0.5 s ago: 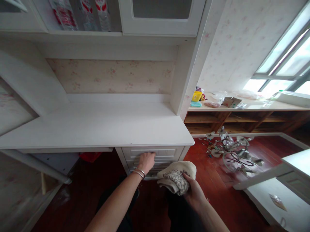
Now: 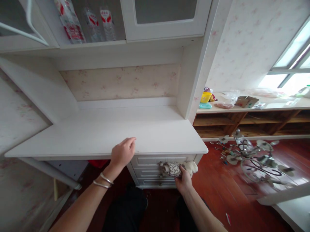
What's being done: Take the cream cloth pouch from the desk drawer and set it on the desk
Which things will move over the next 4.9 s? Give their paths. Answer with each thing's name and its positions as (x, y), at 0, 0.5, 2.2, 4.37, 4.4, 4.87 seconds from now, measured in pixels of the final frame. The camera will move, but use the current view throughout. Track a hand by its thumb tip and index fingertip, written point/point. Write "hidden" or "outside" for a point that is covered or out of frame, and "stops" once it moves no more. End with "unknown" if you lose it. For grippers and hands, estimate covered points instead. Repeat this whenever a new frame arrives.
cream cloth pouch: (178, 169) (176, 166) (176, 160) (176, 168) (176, 167) (162, 159)
left hand: (133, 143)/(136, 140) (120, 141)/(119, 137) stops
right hand: (178, 166)/(178, 163) (174, 160)/(177, 157) (171, 158)/(174, 153) (175, 164)/(178, 161) (176, 163)/(179, 159) (164, 156)/(165, 151)

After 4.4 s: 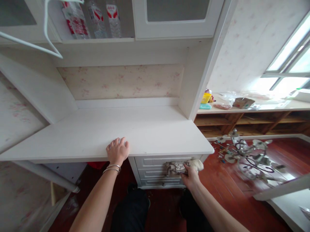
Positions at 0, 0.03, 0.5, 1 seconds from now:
cream cloth pouch: (183, 168) (184, 167) (173, 160) hidden
right hand: (182, 164)/(184, 161) (184, 163)/(186, 159) (175, 157)/(175, 152) unknown

